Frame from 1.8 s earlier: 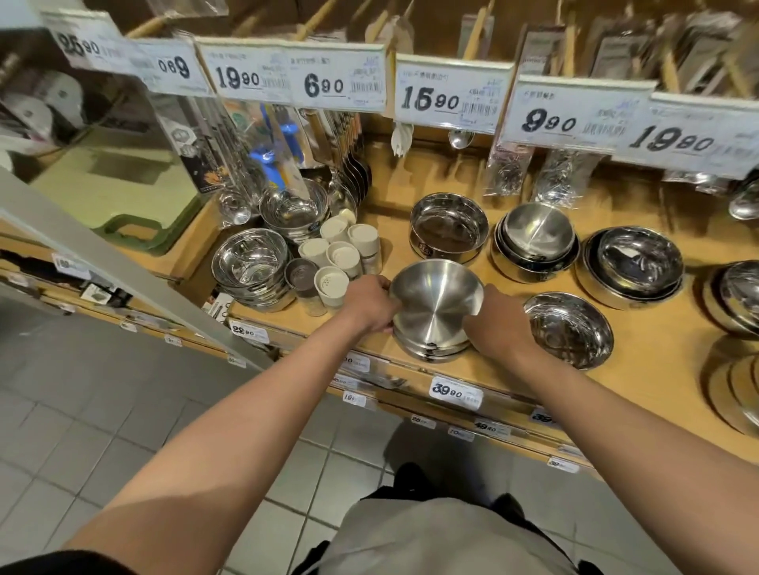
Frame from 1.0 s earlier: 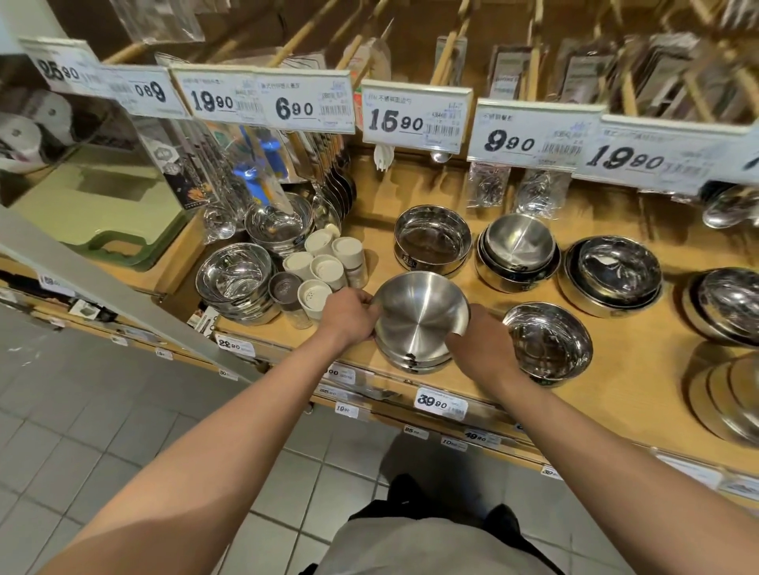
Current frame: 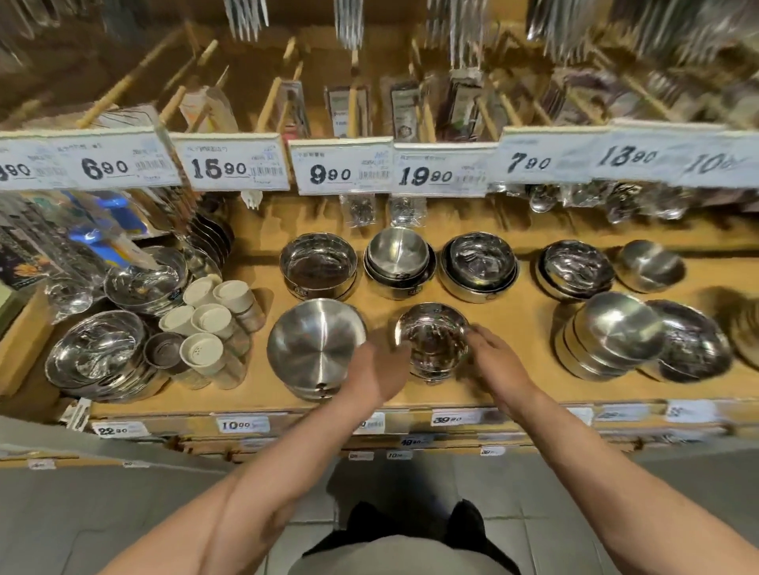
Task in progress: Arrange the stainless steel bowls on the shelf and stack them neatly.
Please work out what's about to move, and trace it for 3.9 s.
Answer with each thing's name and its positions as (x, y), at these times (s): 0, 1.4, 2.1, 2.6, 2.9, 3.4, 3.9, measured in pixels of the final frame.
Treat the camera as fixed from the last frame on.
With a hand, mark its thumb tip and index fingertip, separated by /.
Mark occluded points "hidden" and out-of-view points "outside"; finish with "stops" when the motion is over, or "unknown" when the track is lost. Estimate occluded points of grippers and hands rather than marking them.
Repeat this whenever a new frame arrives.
stack of polished steel bowls: (432, 341) (490, 343) stops
stack of small brushed steel bowls: (608, 336) (621, 332) (563, 342) stops
polished steel bowl: (688, 341) (688, 341) (688, 341) (674, 341) (658, 342) (644, 355) (644, 355)
left hand: (405, 339)/(402, 332) (596, 321)/(601, 334) (555, 353)/(555, 366) (671, 336)/(673, 341) (667, 359)/(648, 347) (674, 334)/(679, 325) (490, 280)/(497, 270)
right hand: (462, 330)/(458, 328) (649, 338)/(619, 340) (689, 360)/(676, 358) (713, 358)/(704, 341) (710, 357)/(699, 342) (719, 315)/(718, 293) (598, 270)/(611, 283)

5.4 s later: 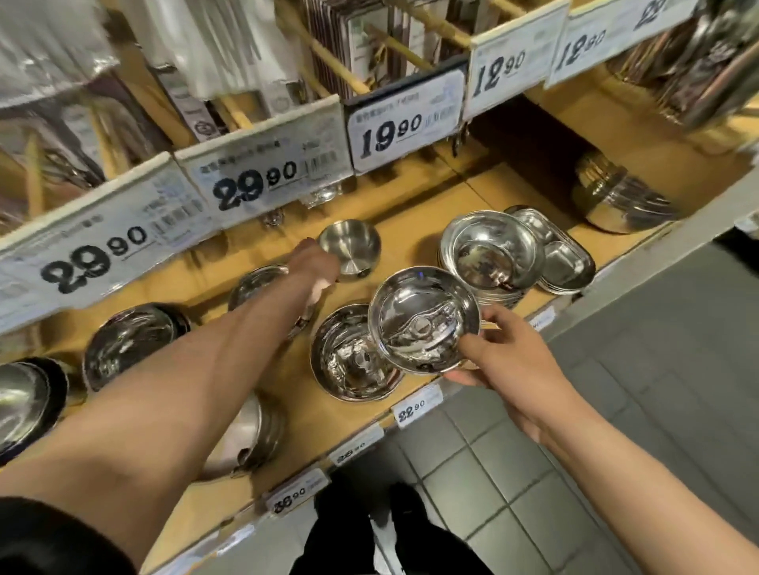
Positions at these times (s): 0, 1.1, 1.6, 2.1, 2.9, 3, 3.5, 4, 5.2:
polished straight-sided steel bowl: (423, 319) (365, 333) (348, 354) (358, 353) (360, 367) (363, 367) (371, 367) (368, 394) (23, 530)
small brushed steel bowl: (349, 248) (182, 378) (193, 429) (204, 422) (199, 428) (196, 433) (194, 427) stops
left hand: (336, 260)/(323, 254) (157, 415)/(160, 406) (175, 453)/(161, 430) (167, 452)/(162, 443) (181, 453)/(157, 453) (159, 464)/(139, 458) (271, 462)/(267, 449) (321, 444)/(316, 431) outside
right hand: (454, 342)/(454, 316) (394, 351)/(394, 329) (378, 377)/(374, 360) (388, 377)/(385, 363) (392, 392)/(388, 379) (394, 392)/(389, 376) (409, 399)/(407, 386) (416, 425)/(413, 411) (24, 541)/(35, 505)

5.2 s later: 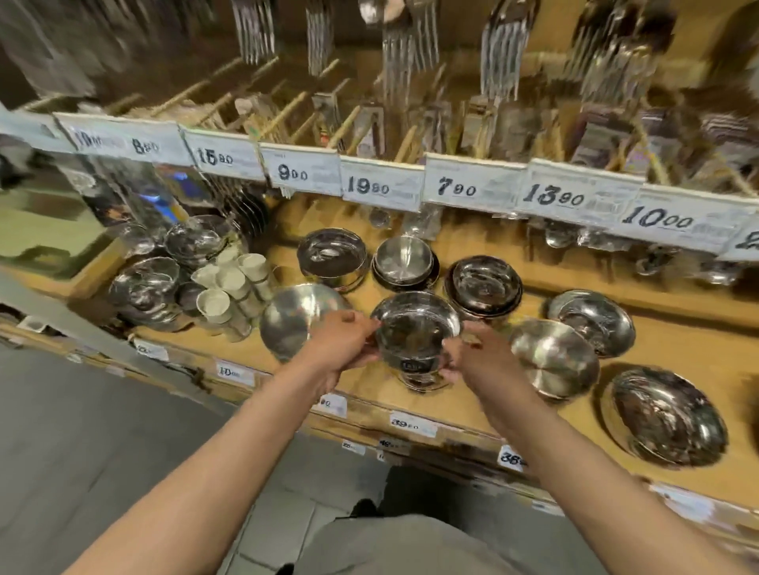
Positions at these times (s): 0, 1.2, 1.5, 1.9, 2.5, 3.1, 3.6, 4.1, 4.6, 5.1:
polished straight-sided steel bowl: (417, 331) (429, 339) (428, 338) (428, 338) (421, 347) stops
shiny flared-rim steel bowl: (591, 321) (591, 321) (591, 321) (591, 321) (591, 321) (591, 321) (593, 323) (593, 308) (643, 321) (651, 340)
left hand: (376, 323)/(381, 328) (392, 327)/(394, 331) (395, 331)/(396, 334) (398, 333)/(399, 331) (402, 299)/(402, 286) (511, 279)/(522, 275) (481, 301)/(495, 296) (480, 288)/(491, 285) (476, 262)/(465, 260) (471, 282)/(460, 283)
right hand: (444, 338)/(447, 325) (448, 358)/(441, 349) (448, 356)/(445, 352) (450, 354)/(449, 344) (477, 344)/(482, 330) (668, 340)/(655, 334) (627, 330)/(629, 332) (625, 325)/(622, 319) (676, 347)/(674, 332) (678, 377)/(674, 363)

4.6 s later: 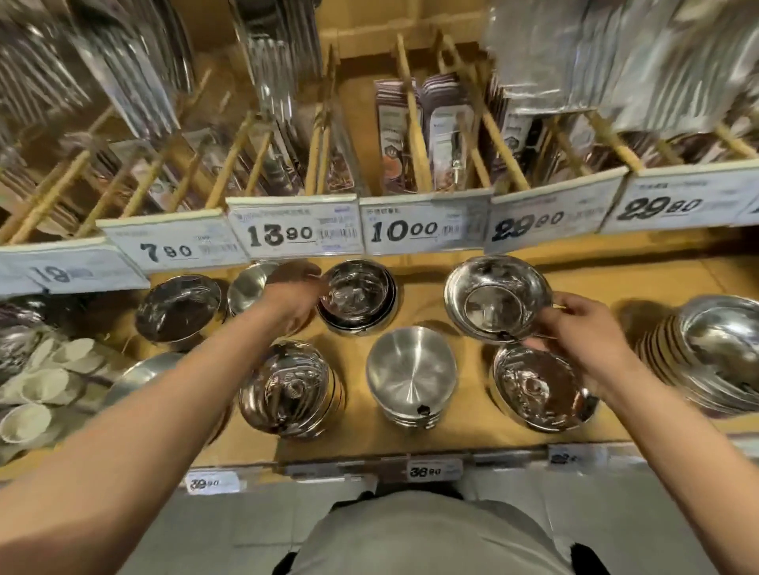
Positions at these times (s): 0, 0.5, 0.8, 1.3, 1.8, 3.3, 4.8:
shiny flared-rim steel bowl: (498, 298) (504, 318) (509, 327) (521, 315) (567, 335) (582, 363) outside
polished straight-sided steel bowl: (355, 289) (355, 290) (362, 289) (347, 268) (333, 296) (397, 392) (451, 408)
left hand: (328, 278)/(321, 278) (338, 297)/(329, 300) (334, 298)/(329, 298) (317, 277)/(317, 279) (282, 301)/(293, 305) (346, 418)/(361, 398) (391, 406)/(419, 400)
right hand: (532, 315)/(526, 301) (537, 349)/(530, 335) (538, 362)/(536, 344) (554, 355)/(554, 332) (607, 373)/(595, 357) (632, 400)/(625, 376) outside

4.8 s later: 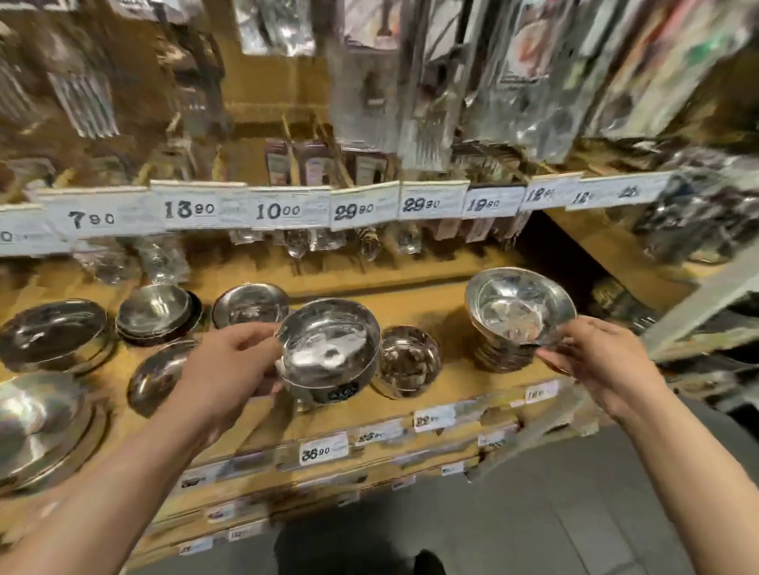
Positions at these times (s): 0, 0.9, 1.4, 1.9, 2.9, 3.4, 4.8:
polished straight-sided steel bowl: (328, 350) (449, 336) (445, 350) (431, 344) (412, 351) (411, 354) (164, 358)
left hand: (282, 346)/(302, 333) (416, 342)/(423, 334) (411, 358)/(422, 351) (398, 349)/(408, 342) (381, 346)/(376, 339) (379, 351)/(381, 346) (120, 365)/(128, 369)
right hand: (552, 332)/(550, 333) (556, 312)/(551, 314) (551, 318)/(555, 317) (549, 311)/(542, 309) (435, 355)/(433, 342) (437, 358)/(430, 350) (198, 350)/(203, 343)

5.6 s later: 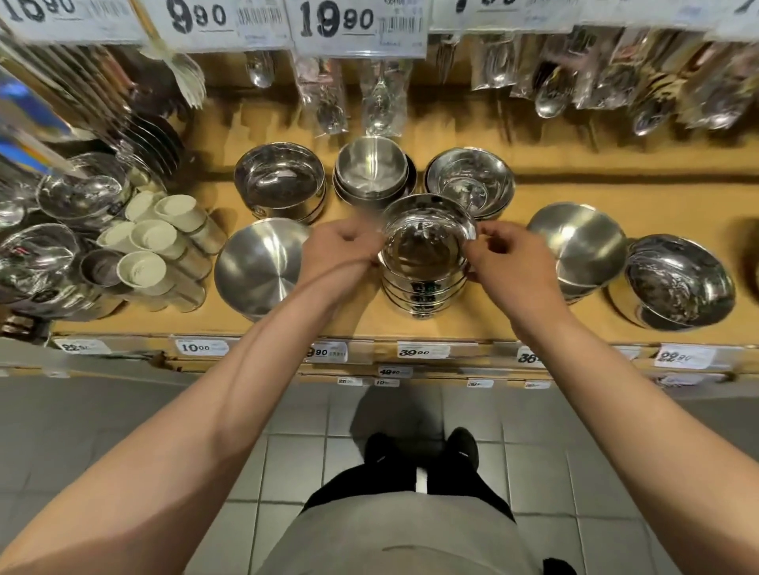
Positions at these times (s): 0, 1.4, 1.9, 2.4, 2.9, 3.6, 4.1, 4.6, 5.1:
shiny flared-rim steel bowl: (470, 181) (470, 181) (472, 185) (541, 165) (669, 168) (737, 221) (750, 218) outside outside
medium brushed steel bowl: hidden hidden (534, 176) (534, 176) (534, 176) (534, 168) (541, 150) (549, 104) (713, 160)
left hand: (385, 237)/(393, 238) (394, 163)/(397, 176) (363, 177)/(372, 183) (395, 154)/(401, 157) (464, 162)/(455, 151) (454, 187)/(444, 174) (460, 177)/(460, 179) (437, 145)/(434, 145) (477, 156)/(483, 173)
right hand: (466, 242)/(457, 231) (522, 167)/(525, 177) (492, 191)/(503, 195) (567, 172)/(564, 176) (701, 200)/(692, 204) (746, 269)/(747, 265) (758, 270)/(756, 267) outside outside

